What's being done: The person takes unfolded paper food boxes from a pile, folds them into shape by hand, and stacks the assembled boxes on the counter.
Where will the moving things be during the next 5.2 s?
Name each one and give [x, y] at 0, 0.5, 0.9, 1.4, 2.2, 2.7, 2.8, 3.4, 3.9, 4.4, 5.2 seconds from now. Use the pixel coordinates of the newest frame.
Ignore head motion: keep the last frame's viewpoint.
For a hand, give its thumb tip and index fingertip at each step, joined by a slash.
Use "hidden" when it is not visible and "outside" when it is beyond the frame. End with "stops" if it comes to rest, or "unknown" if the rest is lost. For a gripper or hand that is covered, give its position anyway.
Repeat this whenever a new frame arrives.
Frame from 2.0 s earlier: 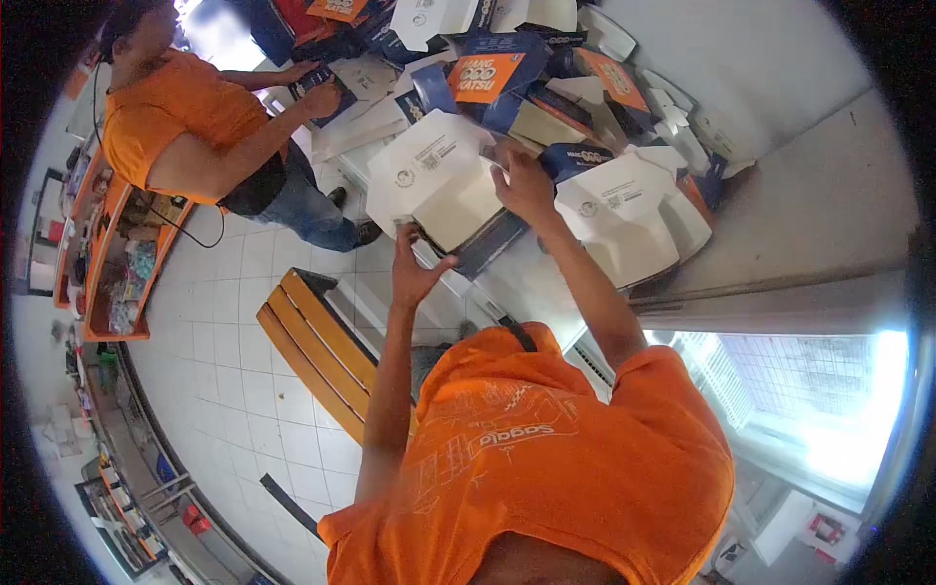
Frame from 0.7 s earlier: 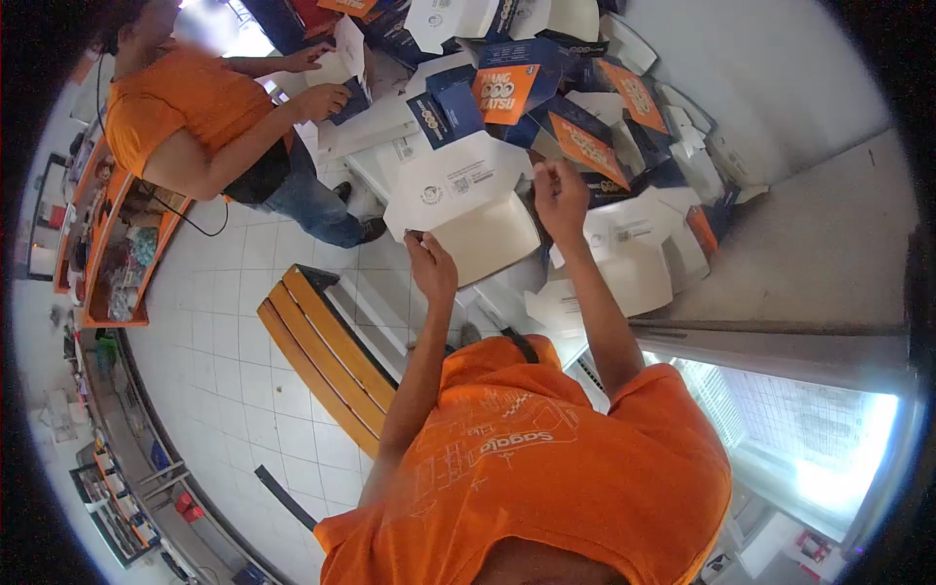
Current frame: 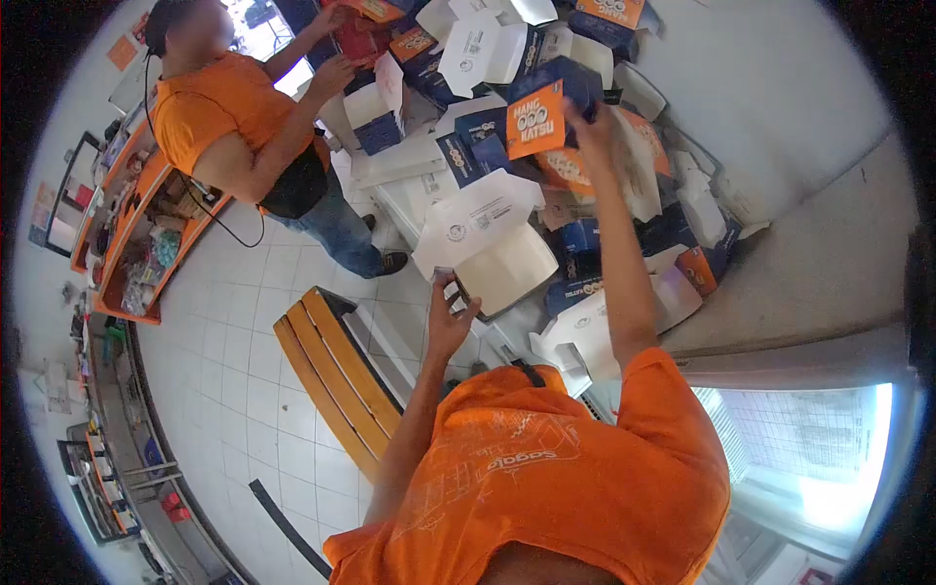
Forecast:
navy and orange paper food box: [607, 164] [540, 150] [487, 249] [533, 223] [500, 231] [507, 233] [506, 229] [508, 235] [502, 239] [468, 256] hidden
navy and orange paper food box: [550, 114] [408, 146] [406, 344] stops
left hand: [478, 299]/[453, 276] [478, 291]/[459, 267] [430, 267]/[459, 272] [486, 301]/[483, 283] [498, 312]/[492, 308] [497, 311]/[472, 279] [497, 309]/[468, 277] [496, 309]/[465, 274] [518, 298]/[495, 264] [467, 331]/[454, 305] [417, 419]/[394, 422]
right hand: [563, 102]/[577, 93] [569, 208]/[560, 200] [545, 286]/[545, 286] [551, 223]/[559, 197] [505, 274]/[502, 249] [479, 273]/[489, 267] [476, 278]/[484, 270] [472, 280]/[483, 277] [533, 209]/[542, 210] [538, 201]/[534, 195] [429, 360]/[428, 360]

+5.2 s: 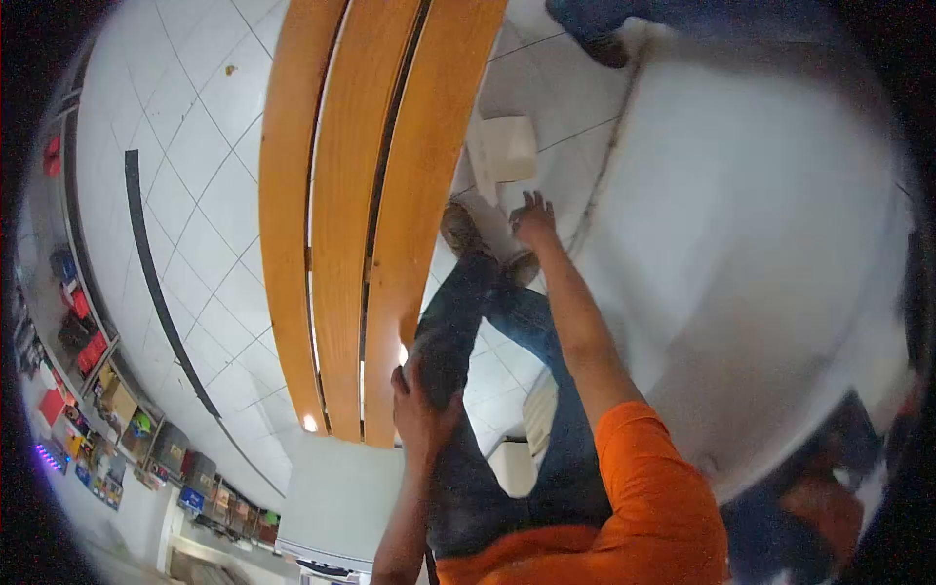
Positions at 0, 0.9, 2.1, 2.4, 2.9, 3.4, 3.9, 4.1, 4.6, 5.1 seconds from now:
navy and orange paper food box: [503, 151] [557, 386] [787, 412] [801, 472] [797, 448] [802, 445] [779, 424] [785, 436] [791, 448] hidden
navy paper food box with white interior: [693, 539] [693, 539] [693, 539] [693, 539] [693, 539] [693, 539] [693, 539] [693, 539] [694, 548] [816, 523]
left hand: [458, 393]/[410, 354] outside/[515, 567] outside outside [742, 579]/[787, 569] outside/[781, 582] outside [731, 583]/outside outside [732, 581]/outside
right hand: [518, 226]/[513, 217] outside [798, 519]/[815, 512] outside [772, 583]/[785, 573] outside/[796, 573] [817, 517]/[815, 503] [799, 576]/[803, 568] [707, 547]/[710, 543] [806, 528]/[826, 508]

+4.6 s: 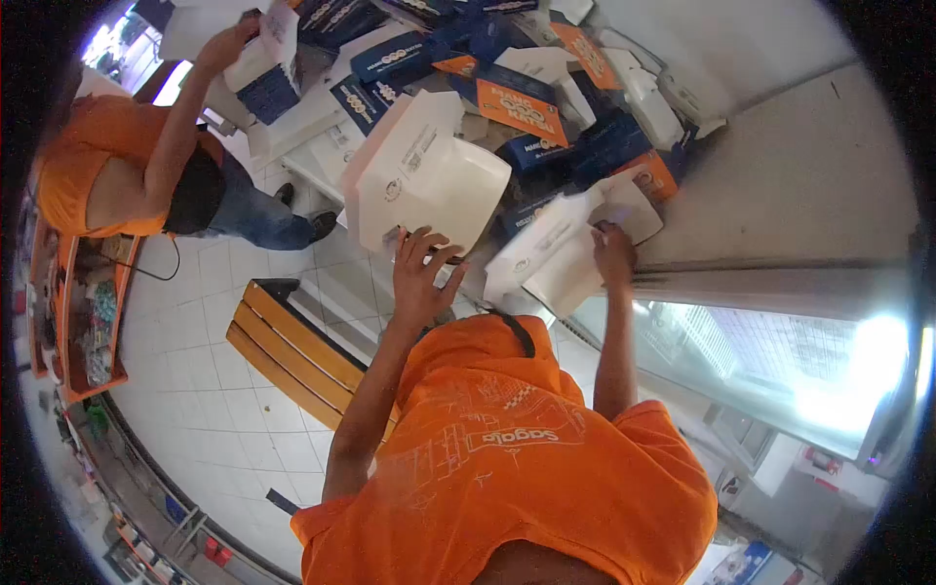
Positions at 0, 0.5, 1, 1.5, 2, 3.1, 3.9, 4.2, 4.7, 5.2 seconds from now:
navy paper food box with white interior: [556, 260] [417, 174] [418, 183] [431, 166] [431, 172] [430, 160] [420, 173] hidden hidden hidden
navy and orange paper food box: [529, 215] [529, 215] [529, 215] [529, 215] [529, 215] [529, 215] [514, 225] [453, 174] [435, 167] [445, 166]
left hand: [461, 264]/[459, 252] [450, 264]/[439, 259] [457, 266]/[448, 265] [446, 258]/[416, 239] [445, 263]/[406, 240] [436, 221]/[401, 189] [427, 250]/[413, 224] [433, 257]/[432, 245] [449, 255]/[435, 254] [440, 253]/[408, 228]
right hand: [592, 235]/[604, 226] [464, 155]/[464, 122] [465, 151]/[470, 128] [426, 245]/[436, 227] [415, 243]/[418, 229] [468, 119]/[470, 126] [531, 168]/[526, 163] [467, 152]/[464, 133] [465, 135]/[463, 109] [417, 226]/[419, 205]

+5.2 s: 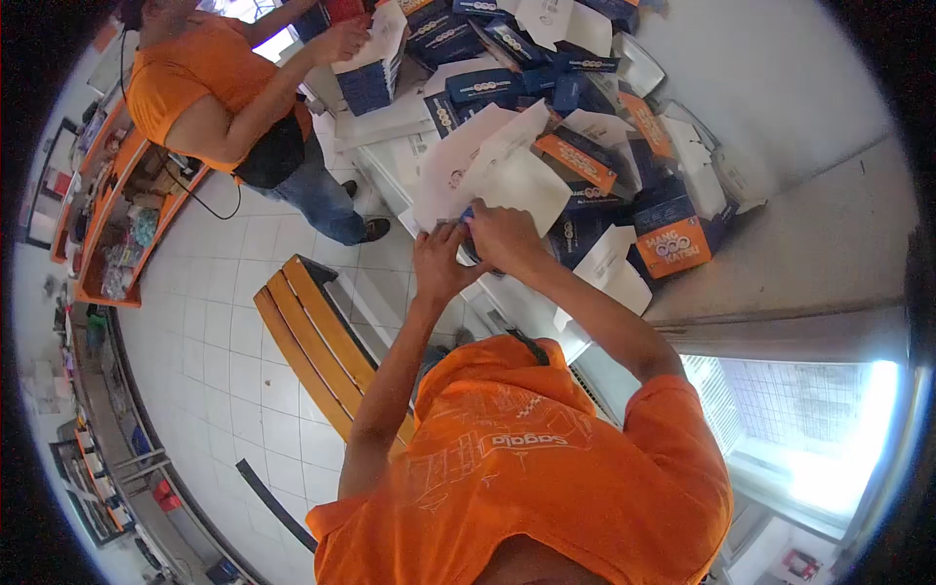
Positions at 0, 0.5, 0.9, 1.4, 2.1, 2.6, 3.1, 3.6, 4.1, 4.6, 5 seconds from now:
navy paper food box with white interior: [608, 275] [608, 275] [608, 275] [608, 279] [531, 165] [522, 165] [523, 160] [516, 160] [519, 167] [532, 171] hidden
navy and orange paper food box: [579, 161] [579, 161] [579, 161] [579, 161] [579, 161] [579, 161] [579, 161] [579, 161] [574, 157] [593, 116] [521, 157]
left hand: [490, 260]/[468, 230] [484, 257]/[460, 221] [504, 248]/[463, 221] [496, 249]/[463, 218] [495, 259]/[487, 254] [496, 263]/[485, 258] [486, 259]/[460, 219] [491, 263]/[460, 221] [518, 268]/[515, 233] [525, 257]/[541, 234] [527, 253]/[537, 235]
right hand: [478, 228]/[483, 211] [465, 238]/[475, 229] [535, 172]/[539, 162] [623, 274]/[627, 263] [539, 169]/[536, 147] [511, 213]/[509, 184] [471, 225]/[475, 210] [471, 232]/[476, 227] [593, 170]/[596, 158] [649, 127]/[643, 109] [564, 145]/[622, 116]

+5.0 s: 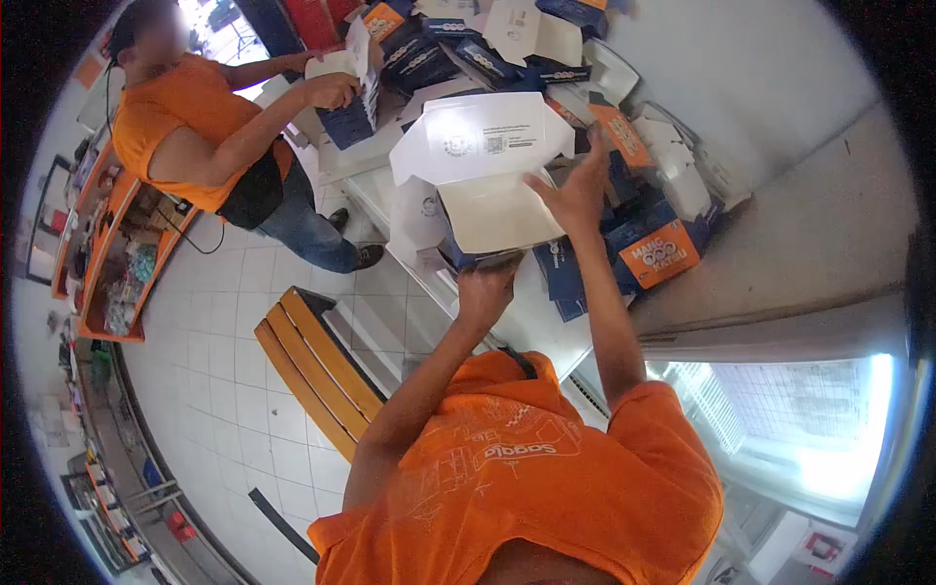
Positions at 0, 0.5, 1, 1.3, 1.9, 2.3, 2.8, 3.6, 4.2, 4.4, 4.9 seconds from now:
navy and orange paper food box: [493, 183] [459, 206] [470, 201] [481, 202] [487, 198] [469, 210] [483, 207] [478, 209] hidden hidden hidden
navy paper food box with white interior: [577, 190] [577, 190] [577, 190] [577, 190] [577, 190] [577, 190] [577, 190] [613, 114] [490, 203] [483, 206] [472, 215]
navy and orange paper food box: hidden hidden hidden hidden hidden hidden hidden [705, 79] [583, 155] stops
left hand: [509, 276]/[518, 258] [490, 292]/[480, 279] [480, 291]/[468, 288] [480, 291]/[467, 282] [467, 287]/[438, 246] [493, 292]/[446, 253] [493, 283]/[450, 242] [478, 292]/[477, 282] [484, 291]/[471, 287] stops
right hand: [534, 166]/[590, 130] [506, 202]/[507, 174] [515, 175]/[521, 155] [481, 282]/[477, 259] [450, 259]/[456, 249] [506, 176]/[520, 168] [571, 160]/[575, 167] [659, 125]/[661, 116] [536, 188]/[537, 179] [533, 189]/[535, 171] [484, 289]/[485, 267]

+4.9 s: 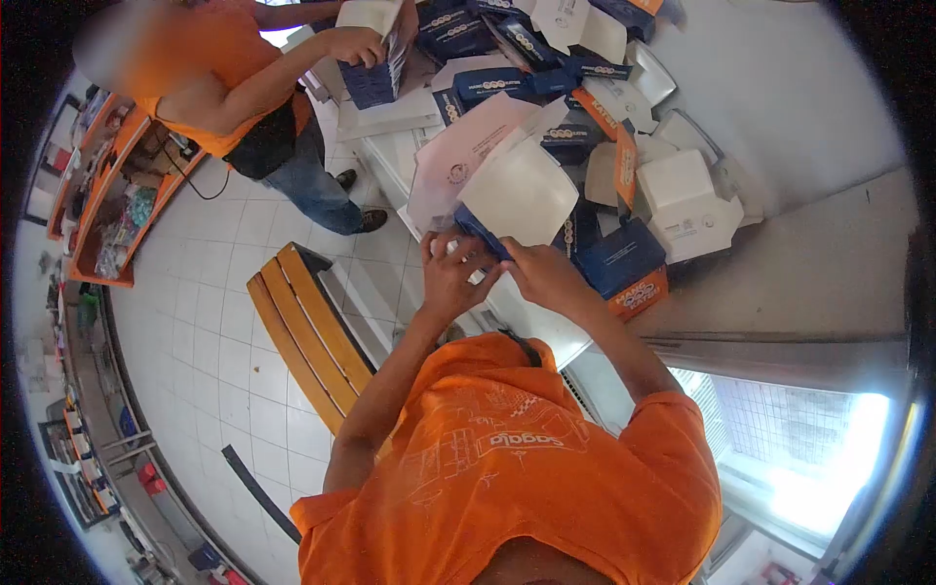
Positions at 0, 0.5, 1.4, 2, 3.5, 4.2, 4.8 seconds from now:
navy and orange paper food box: [611, 154] [611, 154] [611, 154] [617, 134] [524, 180] stops
navy paper food box with white interior: [687, 205] [687, 205] [687, 205] [687, 205] [687, 205] [687, 205] [635, 186]
left hand: [501, 267]/[486, 258] [494, 265]/[459, 217] [521, 268]/[480, 227] [502, 270]/[504, 254] [488, 253]/[471, 223] [477, 244]/[459, 207] [505, 260]/[496, 230]
right hand: [503, 268]/[506, 246] [470, 233]/[478, 220] [549, 142]/[545, 148] [609, 160]/[614, 167] [490, 238]/[501, 220] [462, 224]/[476, 223] [604, 203]/[592, 211]

